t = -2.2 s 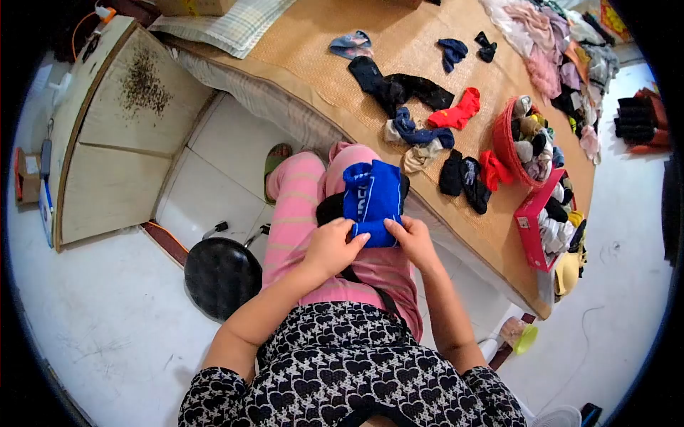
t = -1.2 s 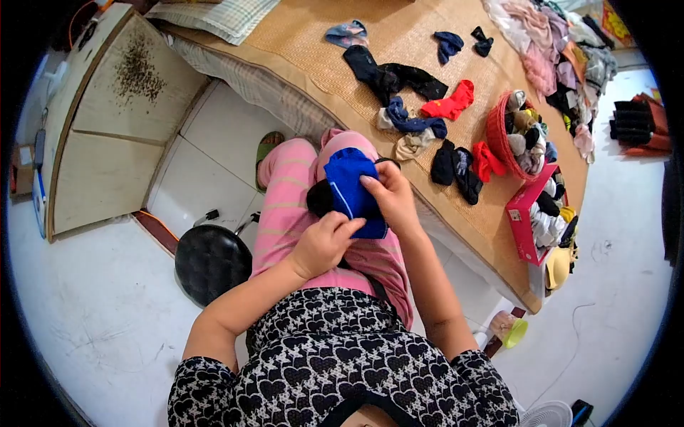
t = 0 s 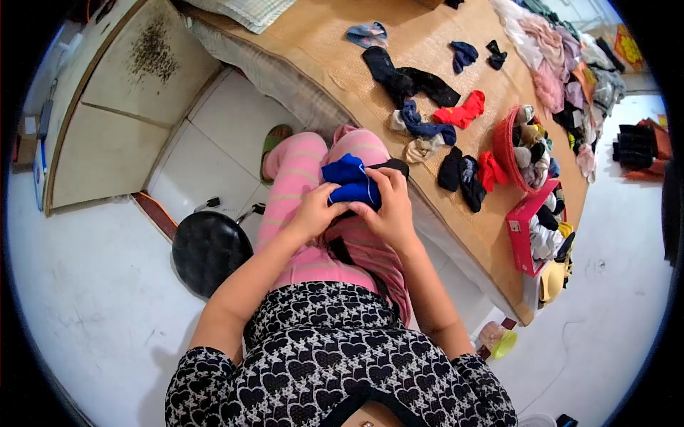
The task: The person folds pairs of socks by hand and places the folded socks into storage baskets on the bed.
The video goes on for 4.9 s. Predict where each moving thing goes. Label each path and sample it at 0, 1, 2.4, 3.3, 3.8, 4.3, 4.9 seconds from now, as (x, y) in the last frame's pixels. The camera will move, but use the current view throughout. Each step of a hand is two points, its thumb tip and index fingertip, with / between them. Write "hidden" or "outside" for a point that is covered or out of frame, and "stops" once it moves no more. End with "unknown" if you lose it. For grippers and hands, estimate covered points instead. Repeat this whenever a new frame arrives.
bright blue sock pair: (351, 181) (360, 186) (408, 204) (390, 183) (414, 178) (479, 153) (538, 125)
long plain black sock: (393, 169) (393, 169) (393, 169) (393, 169) (393, 169) (385, 170) (370, 176)
left hand: (349, 204)/(344, 194) (356, 198)/(352, 166) (391, 186)/(393, 192) (399, 206)/(411, 184) (413, 210)/(437, 196) (422, 194)/(439, 182) (423, 103)/(426, 82)
right hand: (358, 193)/(370, 176) (373, 212)/(373, 188) (425, 230)/(408, 190) (382, 199)/(390, 190) (411, 201)/(415, 180) (483, 167)/(491, 154) (533, 90)/(537, 90)

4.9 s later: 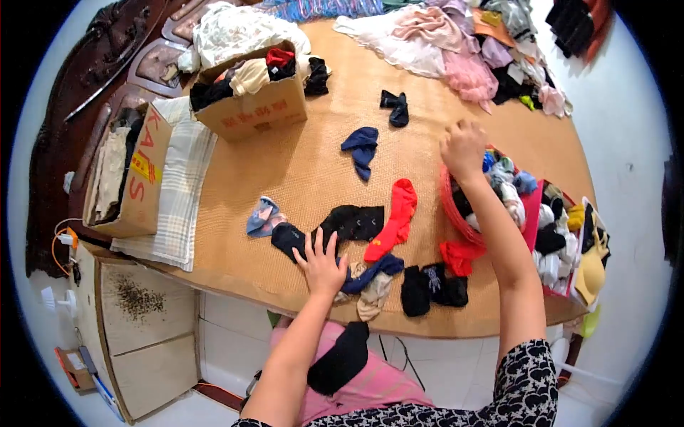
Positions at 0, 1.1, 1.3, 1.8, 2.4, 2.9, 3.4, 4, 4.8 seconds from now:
long plain black sock: (340, 358) (340, 358) (340, 358) (340, 358) (340, 358) (340, 358) (331, 353) (301, 292) (274, 230)
dark ankle sock with white lettering: (289, 239) (289, 239) (289, 239) (289, 239) (309, 246) (297, 273) (297, 312) (296, 339) (338, 348)
black ankle sock with white lettering: (395, 107) (316, 147) (307, 146) (339, 233) hidden hidden hidden hidden (398, 311)
navy blue sock: (361, 148) (351, 148) (347, 166) (374, 209) (389, 220) stops
crumpled black sock: (316, 76) (319, 86) (311, 105) (320, 210) (414, 263) stops
left hand: (346, 256)/(334, 234) (341, 253)/(332, 233) (338, 251)/(330, 231) (337, 259)/(330, 243) (322, 274)/(311, 271) (283, 278)/(301, 272) (282, 315)/(302, 311) (289, 354)/(289, 345) (341, 373)/(338, 353)
right hand: (444, 140)/(449, 131) (318, 105)/(323, 96) (313, 132)/(313, 128) (359, 248)/(357, 238) (420, 328)/(418, 320) (373, 373)/(370, 364) (352, 366)/(351, 359) (315, 331)/(305, 310) (403, 327)/(407, 320)

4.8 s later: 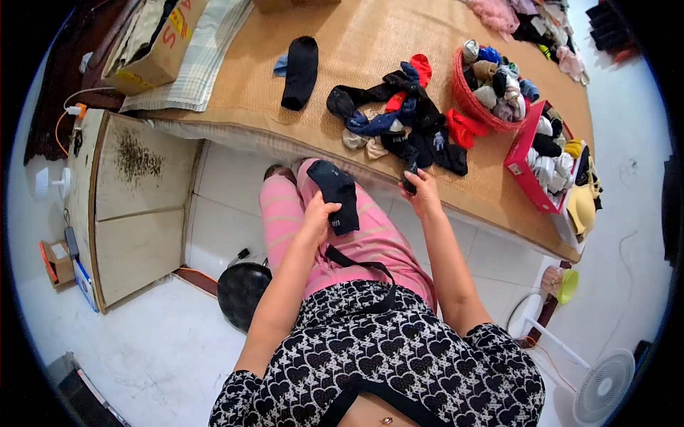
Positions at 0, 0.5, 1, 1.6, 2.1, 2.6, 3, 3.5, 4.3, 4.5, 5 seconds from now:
dark ankle sock with white lettering: (337, 194) (335, 167) (312, 95) (312, 95) (312, 95) (312, 95) (312, 95) (327, 114) (294, 171) stops
black ankle sock with white lettering: (404, 153) (433, 121) (383, 188) (337, 190) (324, 185) (308, 192) (278, 183) (263, 174) (262, 180) (259, 182) (267, 183)
left hand: (340, 206)/(339, 186) (333, 179)/(332, 149) (361, 164)/(371, 178) (321, 171)/(334, 166) (283, 168)/(301, 162) (257, 181)/(280, 171) (241, 182)/(264, 169) (230, 176)/(255, 159) (248, 184)/(279, 166) (242, 186)/(272, 164) (248, 183)/(274, 163)
right hand: (408, 169)/(410, 168) (437, 143)/(438, 136) (386, 200)/(382, 188) (361, 216)/(360, 210) (381, 179)/(381, 188) (328, 187)/(331, 192) (340, 126)/(341, 119) (333, 96)/(330, 93) (277, 180)/(269, 161) (280, 189)/(279, 158) (280, 212)/(271, 172)

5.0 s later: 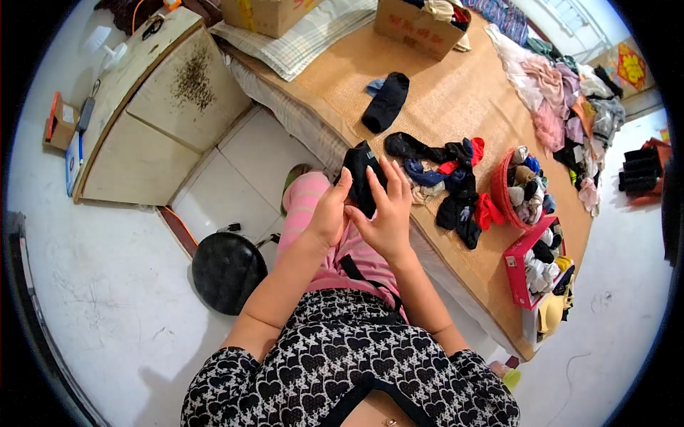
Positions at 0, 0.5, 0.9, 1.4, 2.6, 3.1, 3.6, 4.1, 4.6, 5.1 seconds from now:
dark ankle sock with white lettering: (366, 176) (394, 197) (361, 195) (364, 198) (362, 207) (360, 197) (379, 199) (370, 198) (378, 207) (378, 207)
black ankle sock with white lettering: (355, 176) (347, 175) (348, 191) (357, 191) (359, 204) (356, 194) (377, 198) (369, 196) (376, 206) (379, 206)
left hand: (343, 168)/(367, 164) (327, 160)/(352, 161) (334, 166)/(359, 171) (353, 175)/(360, 170) (362, 197)/(369, 193) (366, 200)/(370, 188) (370, 203)/(378, 195) (377, 212)/(379, 193) (374, 219)/(380, 201) (371, 210)/(375, 191)
right hand: (354, 206)/(370, 170) (413, 190)/(402, 181) (371, 198)/(363, 191) (377, 201)/(383, 184) (377, 216)/(373, 209) (373, 215)/(381, 206) (376, 216)/(383, 211) (389, 218)/(389, 200) (389, 216)/(389, 202) (375, 224)/(385, 205)

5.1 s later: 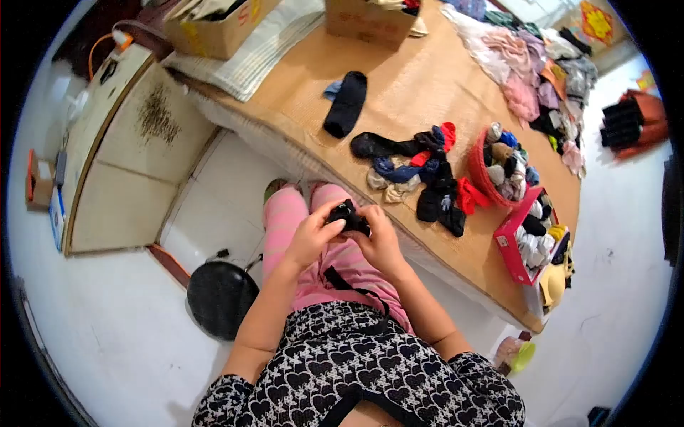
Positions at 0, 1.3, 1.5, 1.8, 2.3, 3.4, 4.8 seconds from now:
dark ankle sock with white lettering: (348, 218) (399, 224) (399, 213) (457, 184) (487, 154) stops
black ankle sock with white lettering: (347, 218) (398, 223) (398, 212) (456, 184) (487, 154) stops
red sock with gold emblem: (447, 137) (447, 137) (447, 137) (447, 137) (447, 137) (438, 148) (353, 207)
left hand: (340, 223)/(343, 201) (397, 225)/(401, 210) (397, 244)/(405, 243) (386, 235)/(395, 235) (382, 236)/(386, 236) (363, 246)/(364, 245) (370, 205)/(372, 202)
right hand: (349, 234)/(355, 214) (395, 225)/(410, 218) (398, 219)/(409, 212) (456, 194)/(465, 185) (484, 160)/(491, 151) (432, 156)/(436, 156) (473, 196)/(476, 189)

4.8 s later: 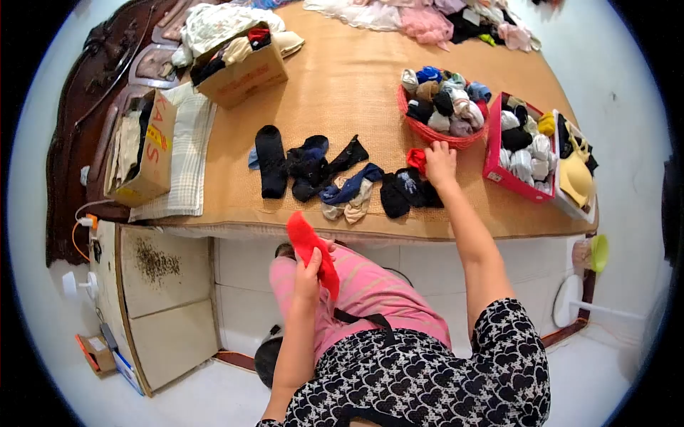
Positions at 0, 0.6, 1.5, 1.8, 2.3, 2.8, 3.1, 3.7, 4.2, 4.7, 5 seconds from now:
red sock with gold emblem: (313, 254) (293, 282) (281, 324) (284, 327) (328, 337) (330, 342) (328, 343) (294, 304) (321, 267) (314, 282) (312, 295)
red sock with gold emblem: (419, 160) (332, 243) (294, 301) (314, 322) (326, 284) (330, 288) (330, 289) (294, 289) stops
left hand: (316, 249)/(322, 243) (297, 272)/(305, 270) (262, 303)/(263, 294) (295, 313)/(275, 294) (336, 320)/(338, 316) (340, 311)/(351, 321) (344, 322)/(350, 331) (301, 318)/(278, 300) (325, 313)/(320, 293) (310, 301)/(317, 289) (317, 310)/(327, 310)
right hand: (429, 159)/(428, 152) (346, 220)/(349, 222) (333, 292)/(343, 282) (305, 319)/(316, 304) (297, 250)/(295, 245) (307, 245)/(306, 237) (333, 288)/(319, 273) (316, 292)/(304, 277) (314, 246)/(311, 240) (329, 239)/(330, 230) (333, 248)/(317, 245)

